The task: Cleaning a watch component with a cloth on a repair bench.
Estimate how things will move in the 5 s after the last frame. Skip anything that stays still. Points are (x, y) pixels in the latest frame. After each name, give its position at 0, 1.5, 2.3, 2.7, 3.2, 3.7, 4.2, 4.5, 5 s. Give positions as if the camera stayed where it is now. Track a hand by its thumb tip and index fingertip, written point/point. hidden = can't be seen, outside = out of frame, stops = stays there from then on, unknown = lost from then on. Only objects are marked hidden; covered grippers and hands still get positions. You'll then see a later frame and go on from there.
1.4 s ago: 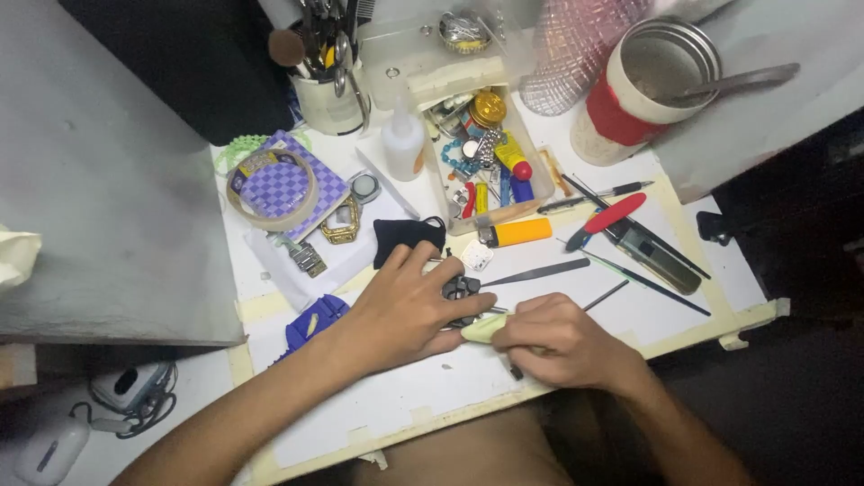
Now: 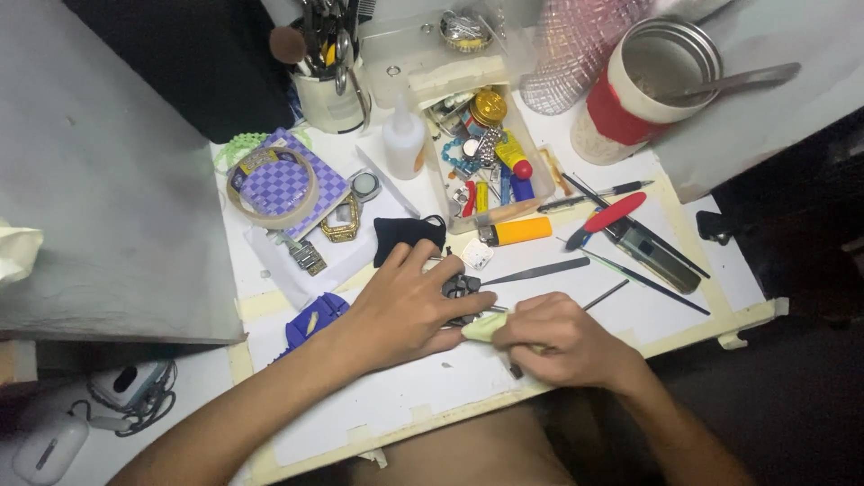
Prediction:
pale yellow-green cloth: (485, 328) (502, 297) (487, 323) stops
left hand: (465, 331)/(483, 305) (477, 300)/(492, 275) (476, 336)/(481, 303) stops
right hand: (503, 338)/(501, 355) (518, 314)/(513, 327) (502, 335)/(500, 352) (505, 332)/(501, 348) (504, 335)/(501, 351) (502, 336)/(503, 354) (501, 338)/(502, 355) (506, 334)/(502, 353) (510, 334)/(502, 353)

